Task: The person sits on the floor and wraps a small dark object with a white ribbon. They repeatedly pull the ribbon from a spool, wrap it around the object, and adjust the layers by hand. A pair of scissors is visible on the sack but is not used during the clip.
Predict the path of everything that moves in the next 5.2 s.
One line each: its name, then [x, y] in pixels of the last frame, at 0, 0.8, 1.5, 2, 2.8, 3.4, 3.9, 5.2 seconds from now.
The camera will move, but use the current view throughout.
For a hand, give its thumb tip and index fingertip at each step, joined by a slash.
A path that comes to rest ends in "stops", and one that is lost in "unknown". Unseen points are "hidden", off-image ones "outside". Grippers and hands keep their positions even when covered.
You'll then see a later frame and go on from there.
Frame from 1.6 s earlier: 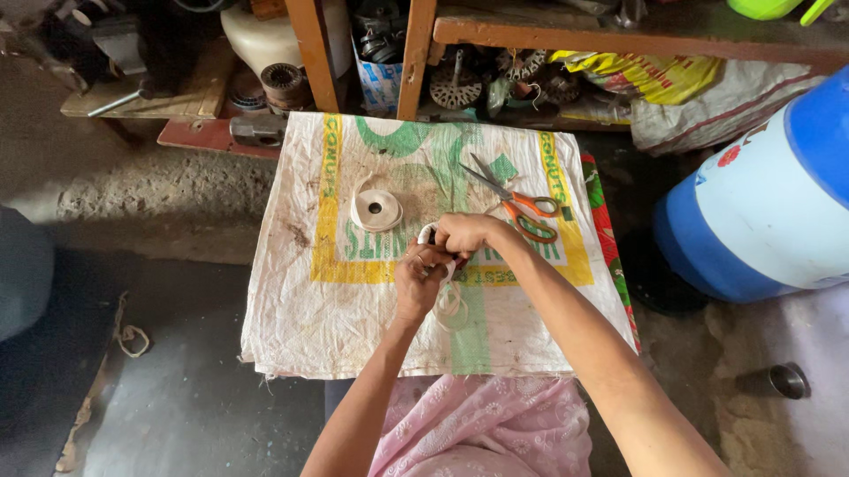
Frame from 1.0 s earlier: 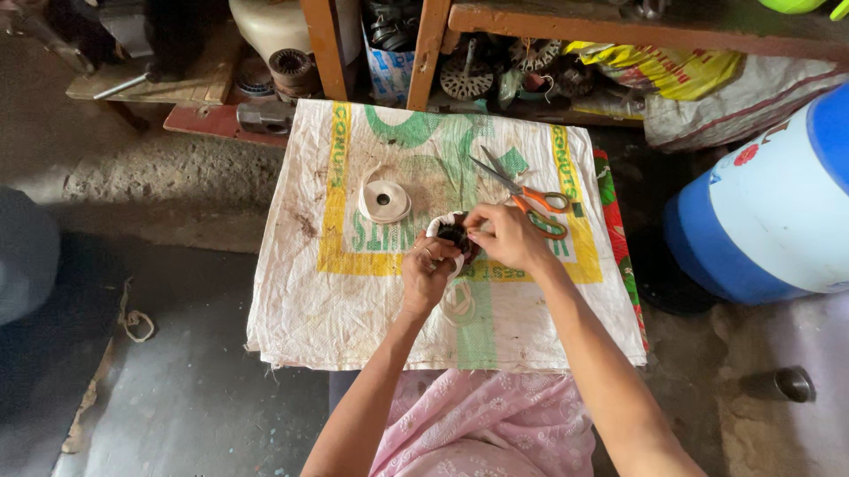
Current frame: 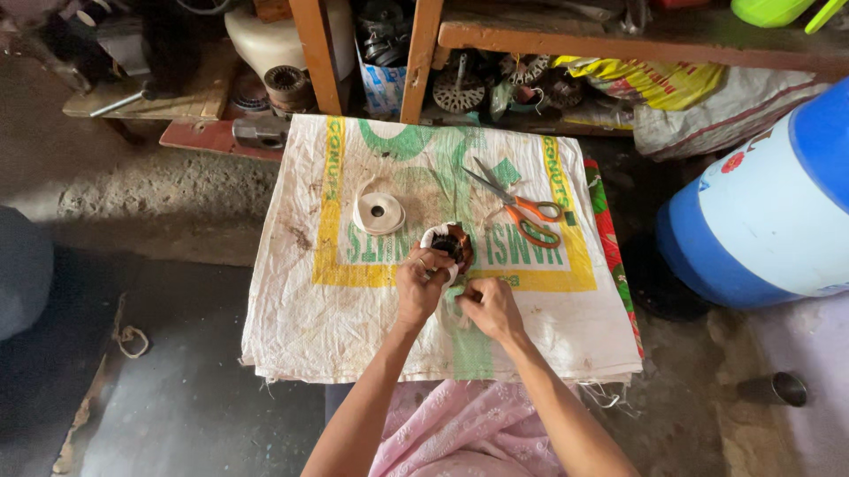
white ribbon strip: [452, 278] [452, 285] [457, 289] [457, 277] [463, 302] [460, 296] [461, 298] [484, 227]
right hand: [460, 300]/[468, 304] [458, 302]/[462, 307] [451, 287]/[457, 290] [450, 278]/[471, 254] [453, 286]/[459, 253] [449, 250]/[441, 248] [455, 256]/[442, 258] [529, 175]/[528, 177]

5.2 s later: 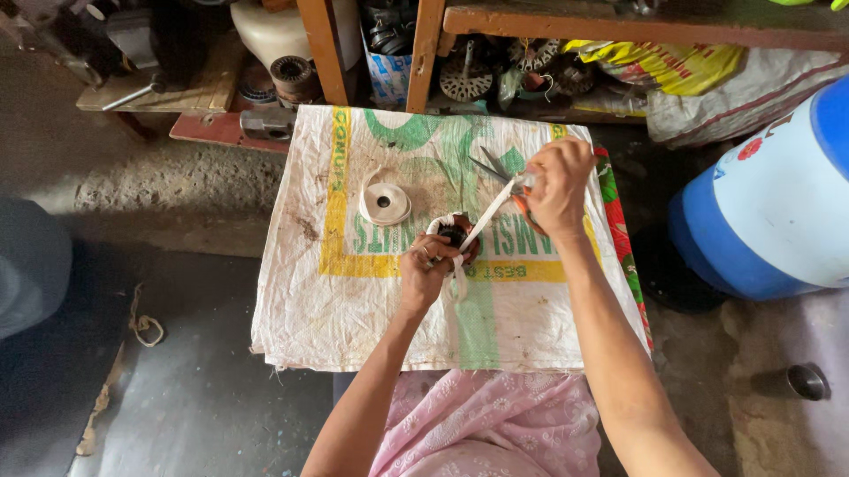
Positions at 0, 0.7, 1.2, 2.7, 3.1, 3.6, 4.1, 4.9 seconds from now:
white ribbon strip: [490, 215] [461, 254] [463, 257] [465, 267] [457, 233] [459, 229] [458, 247] [465, 261]
right hand: [536, 162]/[534, 164] [452, 293]/[463, 275] [472, 275]/[483, 288] [465, 243]/[464, 240] [461, 206]/[468, 205] [484, 208]/[486, 204] [463, 279]/[467, 275] [464, 280]/[476, 276]

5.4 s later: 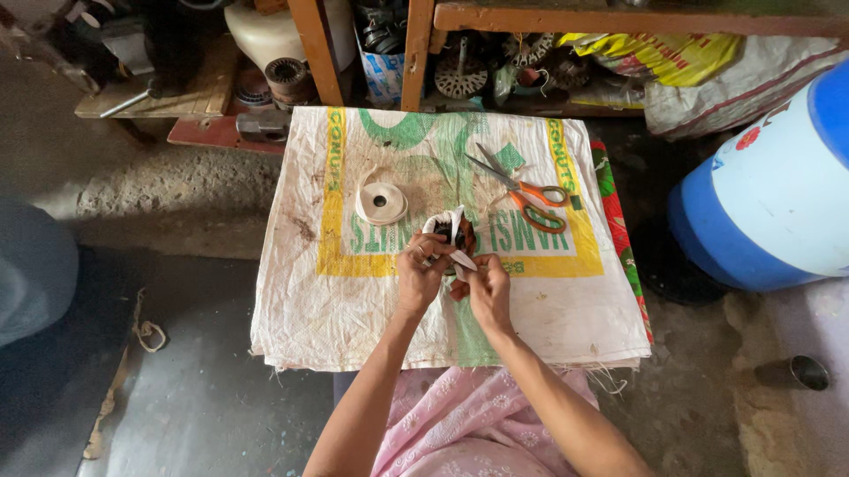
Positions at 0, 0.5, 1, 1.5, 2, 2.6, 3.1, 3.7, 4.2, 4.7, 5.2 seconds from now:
right hand: [468, 265]/[469, 264] [468, 280]/[463, 277] [456, 300]/[466, 280] [455, 295]/[462, 282] [458, 295]/[460, 276] [471, 280]/[472, 278] [478, 274]/[482, 274] [482, 265]/[488, 280] [486, 269]/[483, 253] [476, 276]/[466, 279] [474, 269]/[474, 269]

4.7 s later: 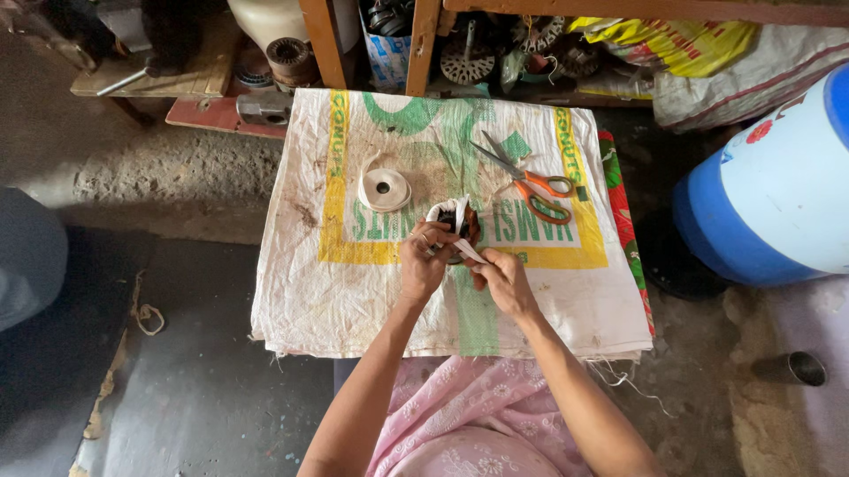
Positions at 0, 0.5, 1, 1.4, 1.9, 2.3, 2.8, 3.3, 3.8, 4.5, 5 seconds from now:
white ribbon strip: [468, 249] [472, 249] [468, 249] [469, 251] [466, 253] [465, 259] [466, 256] [465, 258] [463, 248] [459, 211] [460, 207]
right hand: [479, 265]/[469, 268] [478, 258]/[477, 259] [477, 259]/[483, 268] [474, 260]/[482, 251] [471, 267]/[476, 263] [468, 290]/[465, 274] [478, 273]/[471, 266] [462, 230]/[447, 221] [456, 207]/[451, 199] [465, 167]/[462, 162] [471, 166]/[466, 168]

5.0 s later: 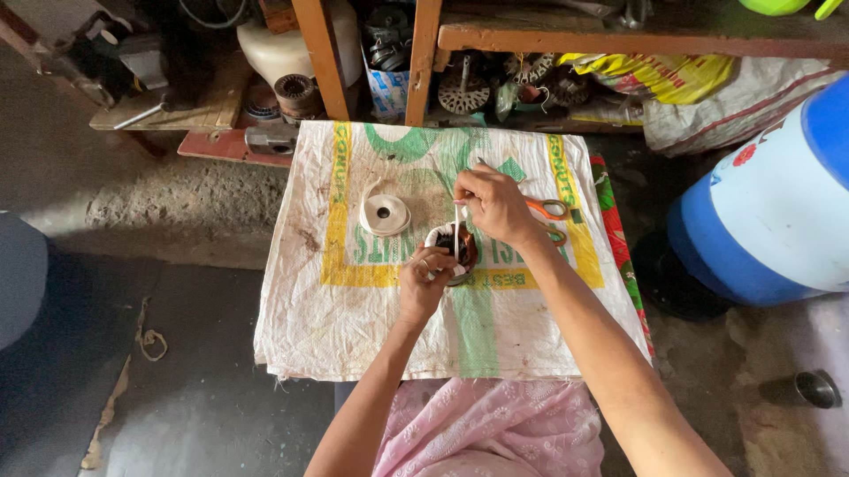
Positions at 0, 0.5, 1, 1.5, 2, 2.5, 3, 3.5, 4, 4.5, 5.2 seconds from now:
white ribbon strip: [456, 233] [440, 227] [448, 230] [449, 227] [443, 232] [445, 236] [447, 234] [449, 233] [448, 229] [449, 227] [456, 218]
right hand: [467, 194]/[461, 196] [448, 203]/[445, 201] [456, 227]/[469, 235] [444, 241]/[455, 241] [443, 246]/[451, 240] [445, 238]/[451, 237] [444, 245]/[457, 241] [444, 238]/[457, 236] [442, 237]/[454, 235] [443, 235]/[458, 236] [447, 230]/[456, 233]

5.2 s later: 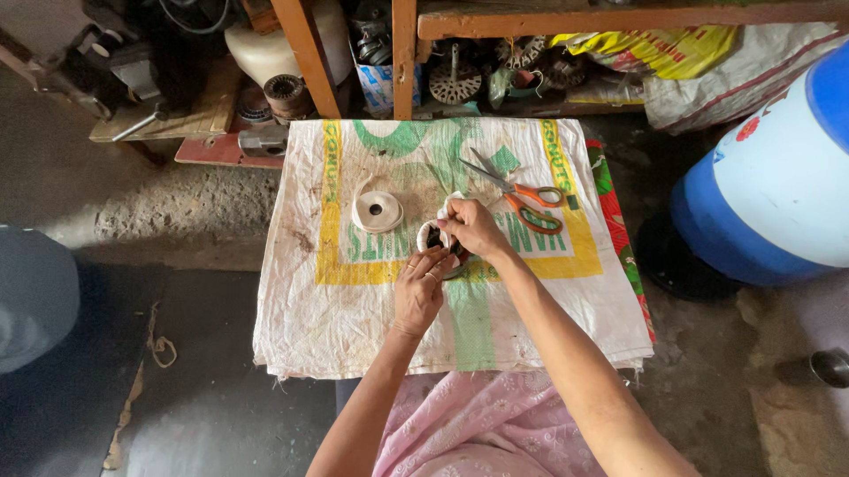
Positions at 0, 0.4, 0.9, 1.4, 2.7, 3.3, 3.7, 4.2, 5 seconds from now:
white ribbon strip: [446, 212] [445, 213] [446, 212] [445, 213] [454, 228] [448, 227] [450, 225] [446, 217] [448, 218]
left hand: [439, 274]/[452, 257] [449, 275]/[453, 258] [449, 267]/[448, 254] [453, 268]/[452, 260] [457, 277]/[453, 266] [462, 275]/[449, 261] [463, 268]/[440, 225] [458, 239]/[446, 243] [449, 224]/[442, 236]
right hand: [437, 224]/[446, 227] [439, 220]/[444, 225] [439, 218]/[443, 225] [442, 221]/[448, 226] [451, 217]/[460, 223] [444, 218]/[461, 219] [446, 213]/[459, 223] [443, 219]/[446, 216] [459, 230]/[460, 211]

